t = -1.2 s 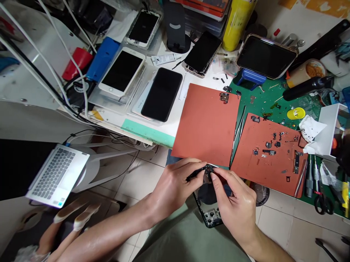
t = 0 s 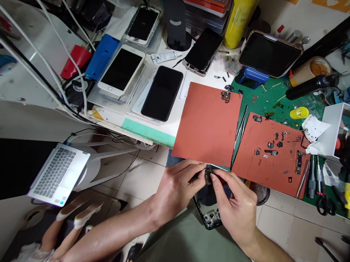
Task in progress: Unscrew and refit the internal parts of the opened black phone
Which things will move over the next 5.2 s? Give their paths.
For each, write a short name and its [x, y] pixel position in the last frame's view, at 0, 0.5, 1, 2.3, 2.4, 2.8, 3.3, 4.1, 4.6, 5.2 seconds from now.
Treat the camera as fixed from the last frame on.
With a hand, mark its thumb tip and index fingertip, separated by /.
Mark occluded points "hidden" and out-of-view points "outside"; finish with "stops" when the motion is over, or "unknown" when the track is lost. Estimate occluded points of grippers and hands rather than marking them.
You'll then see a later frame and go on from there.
opened black phone housing: [208, 196] [208, 195] [209, 195] [216, 176] [219, 174] [220, 177] [215, 168] [214, 168] [214, 168] [208, 165]
left hand: [202, 169]/[210, 168] [203, 169]/[211, 168] [202, 172]/[210, 164] [197, 173]/[202, 150] [196, 171]/[201, 148] [193, 169]/[200, 151] [191, 150]/[190, 154] [193, 150]/[189, 154] [195, 153]/[189, 154] [202, 142]/[224, 159]
right hand: [218, 177]/[211, 173] [218, 177]/[211, 172] [220, 175]/[213, 171] [243, 178]/[248, 168] [244, 181]/[249, 170] [249, 180]/[247, 169] [242, 163]/[241, 154] [241, 161]/[240, 153] [241, 161]/[240, 154] [226, 138]/[218, 136]

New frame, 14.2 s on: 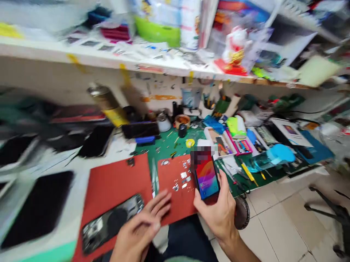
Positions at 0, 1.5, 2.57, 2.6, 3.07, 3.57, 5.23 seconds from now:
smartphone with colorful lit screen: [206, 175] [146, 248] [151, 242] [151, 242] [153, 240] [154, 237] [230, 150]
left hand: [155, 223]/[156, 232] outside outside outside outside outside unknown
right hand: [199, 187]/[222, 168] outside outside outside outside outside [232, 168]/[232, 169]

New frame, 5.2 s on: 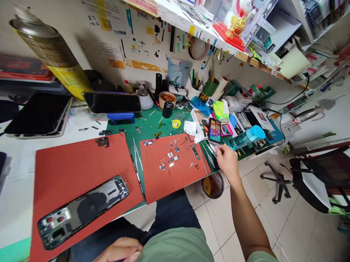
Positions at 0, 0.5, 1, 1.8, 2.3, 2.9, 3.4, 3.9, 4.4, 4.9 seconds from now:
silver screwdriver with red cap: [212, 153] [212, 153] [220, 157] [163, 238] [161, 241] [161, 243] [161, 240] [156, 233] [157, 217] [138, 201]
right hand: [217, 147]/[216, 148] [218, 156]/[216, 156] [223, 162]/[222, 163] [168, 234]/[179, 216] [165, 237]/[175, 221] [166, 240]/[174, 223] [166, 237]/[173, 220] [165, 224]/[172, 209] [163, 211]/[172, 198] [136, 202]/[146, 195]

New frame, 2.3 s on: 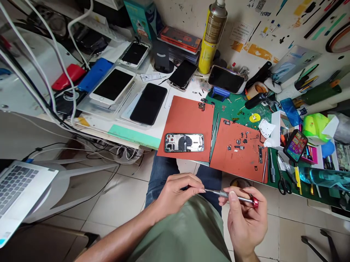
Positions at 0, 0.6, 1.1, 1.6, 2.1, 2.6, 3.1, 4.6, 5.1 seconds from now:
silver screwdriver with red cap: [232, 196] [232, 197] [231, 195] [227, 188] [230, 178] [219, 157] [211, 152] [208, 147] [203, 146]
left hand: [202, 190]/[204, 192] [202, 189]/[204, 192] [202, 188]/[204, 191] [205, 188]/[203, 189] [192, 176]/[196, 163] [182, 153]/[191, 143] [180, 149]/[196, 139] [181, 149]/[188, 145] [182, 147]/[188, 145]
right hand: [232, 196]/[244, 192] [232, 198]/[244, 193] [231, 197]/[241, 190] [230, 187]/[237, 181] [234, 177]/[240, 173] [212, 157]/[225, 157] [206, 153]/[215, 152] [205, 149]/[212, 147] [200, 148]/[204, 147]

